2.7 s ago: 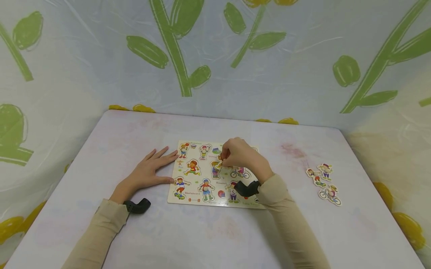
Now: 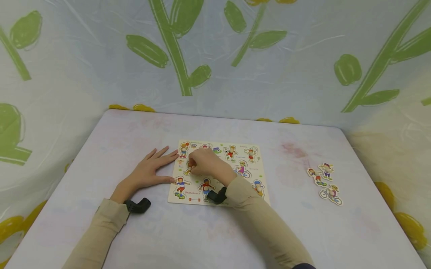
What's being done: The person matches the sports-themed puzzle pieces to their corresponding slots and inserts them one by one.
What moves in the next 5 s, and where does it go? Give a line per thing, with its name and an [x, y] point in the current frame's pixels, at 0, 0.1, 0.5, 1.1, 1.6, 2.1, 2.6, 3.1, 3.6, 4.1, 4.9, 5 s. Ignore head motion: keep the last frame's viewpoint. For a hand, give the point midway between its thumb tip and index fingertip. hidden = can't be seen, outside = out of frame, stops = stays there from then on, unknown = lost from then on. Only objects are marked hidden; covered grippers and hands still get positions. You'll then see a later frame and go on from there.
right hand: [200, 169] [199, 169] [199, 168] [210, 165] [231, 163] [252, 162] [278, 154] [304, 153] [320, 161] [324, 174] [317, 172] [315, 172]

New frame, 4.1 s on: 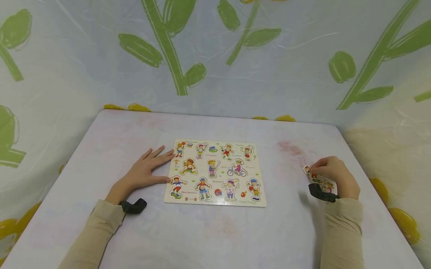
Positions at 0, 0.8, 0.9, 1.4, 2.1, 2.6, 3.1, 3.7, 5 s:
skateboarder puzzle piece: [313, 175] [307, 172] [305, 171] [295, 168] [277, 163] [263, 158] [246, 154] [221, 157] [179, 186]
right hand: [319, 171] [313, 170] [311, 169] [301, 165] [283, 160] [269, 155] [251, 152] [227, 154] [189, 182]

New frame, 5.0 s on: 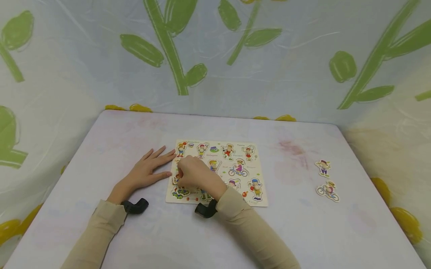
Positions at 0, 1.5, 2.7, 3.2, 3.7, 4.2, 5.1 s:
right hand: [190, 182] [187, 184] [225, 174] [248, 172] [278, 172] [311, 174] [334, 191]

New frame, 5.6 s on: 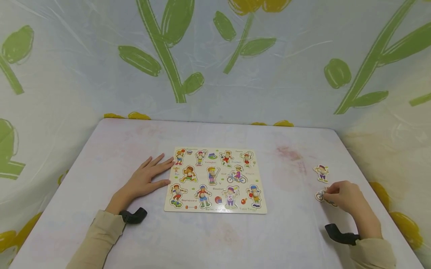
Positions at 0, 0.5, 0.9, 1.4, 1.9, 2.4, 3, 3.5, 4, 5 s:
cyclist puzzle piece: [327, 197] [324, 196] [316, 191] [305, 182] [292, 175] [276, 168] [253, 168] [239, 174] stops
right hand: [332, 196] [330, 196] [322, 191] [310, 183] [298, 176] [282, 169] [260, 167] [246, 174] [242, 177] [252, 165]

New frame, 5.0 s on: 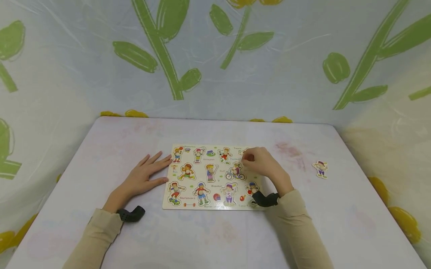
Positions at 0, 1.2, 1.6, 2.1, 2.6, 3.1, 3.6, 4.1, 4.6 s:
baseball player puzzle piece: [321, 169] [321, 169] [321, 169] [321, 169] [319, 168] [311, 163] [290, 157] [273, 155] [256, 159]
right hand: [250, 162] [312, 153] [326, 159] [327, 167] [327, 167] [318, 162] [297, 157] [280, 155] [264, 159]

